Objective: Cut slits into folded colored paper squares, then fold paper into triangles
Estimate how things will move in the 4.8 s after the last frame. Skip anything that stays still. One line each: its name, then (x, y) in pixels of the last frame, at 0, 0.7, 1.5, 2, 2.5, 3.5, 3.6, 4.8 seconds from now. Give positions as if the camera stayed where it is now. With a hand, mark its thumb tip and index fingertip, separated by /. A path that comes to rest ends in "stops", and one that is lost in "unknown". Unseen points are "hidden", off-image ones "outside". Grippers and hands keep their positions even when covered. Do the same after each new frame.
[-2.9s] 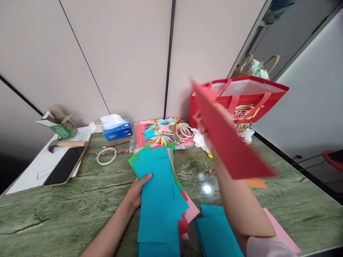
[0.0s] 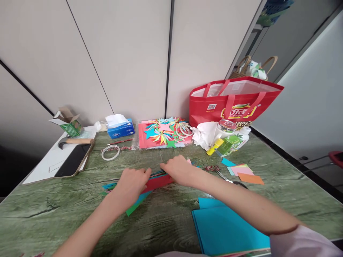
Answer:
red paper sheet: (158, 183) (165, 167) (164, 176) (159, 176) (158, 181) (159, 182) (160, 185) (151, 185)
stack of colored paper with teal sheets: (153, 180) (157, 162) (156, 169) (157, 171) (159, 173) (163, 173) (163, 175) (152, 179)
left hand: (140, 182)/(147, 180) (132, 176)/(123, 169) unknown
right hand: (173, 175)/(165, 170) (173, 164)/(170, 158) (169, 171)/(164, 161) (169, 172)/(163, 167) (166, 184)/(160, 168) (200, 175)/(208, 153) (194, 178)/(200, 154) (158, 185)/(155, 167)

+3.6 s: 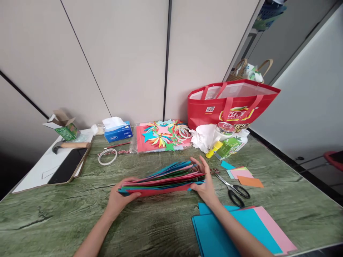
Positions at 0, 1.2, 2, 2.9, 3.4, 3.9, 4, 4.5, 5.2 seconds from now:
red paper sheet: (159, 191) (149, 192) (149, 188) (149, 187) (147, 188) (146, 185) (147, 186) (146, 199) (154, 191)
stack of colored paper with teal sheets: (162, 181) (150, 184) (147, 180) (147, 175) (144, 177) (144, 173) (145, 174) (144, 191) (151, 180)
left hand: (140, 191)/(137, 180) (141, 192)/(136, 187) (138, 191)/(133, 178) (131, 189)/(130, 186) (128, 189)/(127, 185) (128, 190)/(128, 185) (128, 191)/(128, 185) (133, 200)/(129, 195) (149, 194)/(148, 180)
right hand: (194, 184)/(199, 158) (157, 191)/(154, 173) (170, 180)/(169, 171) (168, 157)/(166, 160) (168, 170)/(168, 167) unknown

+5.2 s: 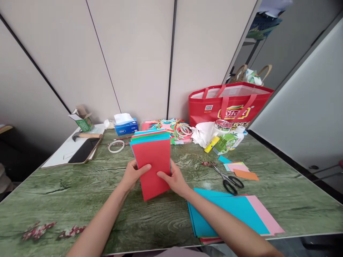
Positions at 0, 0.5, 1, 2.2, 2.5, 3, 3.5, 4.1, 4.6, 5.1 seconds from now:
red paper sheet: (153, 167) (154, 185) (152, 176) (156, 171) (155, 171) (155, 169) (155, 168) (157, 159) (159, 157) (159, 157)
stack of colored paper with teal sheets: (152, 158) (153, 186) (148, 180) (156, 166) (156, 163) (155, 164) (155, 162) (157, 162) stops
black-handled scissors: (228, 181) (228, 181) (228, 181) (228, 181) (228, 181) (228, 181) (228, 181) (228, 181) (220, 172) (200, 160)
left hand: (149, 168)/(149, 159) (144, 166)/(155, 162) (142, 174)/(149, 165) (141, 169)/(139, 159) (143, 170)/(139, 161) (144, 171)/(142, 167) (145, 169)/(142, 167) (145, 162)/(142, 154) (151, 174)/(151, 166) (150, 169)/(152, 165)
right hand: (158, 173)/(158, 160) (161, 183)/(156, 180) (170, 185)/(163, 182) (172, 172)/(171, 161) (170, 173)/(169, 159) (169, 170)/(167, 165) (169, 168)/(168, 162) (170, 161)/(176, 147) (221, 177)/(223, 171) (205, 164)/(198, 164)

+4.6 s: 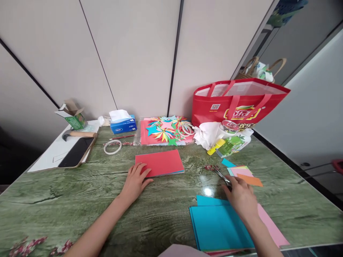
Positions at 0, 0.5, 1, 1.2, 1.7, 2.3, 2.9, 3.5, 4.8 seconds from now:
stack of colored paper with teal sheets: (160, 166) (160, 166) (158, 163) (158, 162) (158, 162) (158, 161) (159, 162) (159, 158) (159, 158)
black-handled scissors: (226, 180) (203, 165) (210, 165) stops
pile of teal and pink paper: (228, 227) (228, 227) (228, 227) (228, 227) (228, 227) (228, 227) (228, 227) (228, 227) (254, 232)
left hand: (151, 179)/(151, 171) (151, 174)/(152, 169) (150, 172)/(151, 166) (147, 173)/(149, 166) (146, 174)/(150, 169) (138, 170)/(149, 167) (143, 166)/(147, 169) (144, 165)/(149, 164) (144, 170)/(155, 165)
right hand: (225, 183)/(226, 176) (209, 169)/(201, 167) (172, 173)/(168, 165) (173, 172)/(168, 167) (176, 170)/(168, 167) (174, 167)/(171, 167) (174, 168)/(171, 165) (181, 180)/(177, 178) (201, 208)/(206, 208)

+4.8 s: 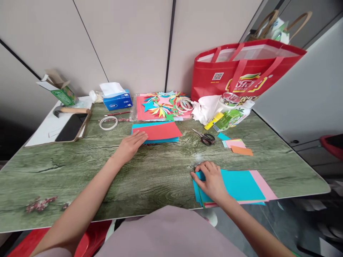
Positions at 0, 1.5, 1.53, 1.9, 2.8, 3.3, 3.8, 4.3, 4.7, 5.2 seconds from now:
red paper sheet: (158, 131) (156, 150) (156, 152) (156, 155) (155, 156) (156, 156) (153, 142) (150, 149) (151, 155) (151, 159)
left hand: (139, 142)/(149, 137) (141, 166)/(151, 159) (141, 169)/(151, 162) (140, 165)/(145, 162) (132, 163)/(139, 158) (130, 158)/(136, 156) (132, 151)/(131, 144) (127, 153)/(128, 145) (129, 157)/(132, 149) (146, 162)/(156, 154)
right hand: (192, 173)/(196, 172) (162, 161)/(157, 159) (163, 163)/(157, 161) (158, 172)/(158, 168) (159, 160)/(159, 159) (182, 150)/(173, 149) (178, 149)/(178, 143) (178, 155)/(173, 152) (175, 160)/(174, 161) (168, 154)/(169, 154)

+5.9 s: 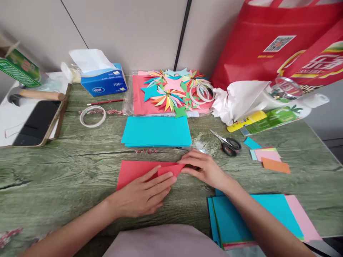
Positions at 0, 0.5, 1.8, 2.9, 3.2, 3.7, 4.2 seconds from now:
left hand: (161, 202)/(172, 188) (165, 203)/(176, 184) (165, 203)/(174, 181) (163, 199)/(173, 180) (161, 195)/(171, 179) (161, 192)/(170, 179) (160, 192)/(171, 179)
right hand: (183, 170)/(178, 163) (190, 179)/(181, 170) (184, 190)/(177, 174) stops

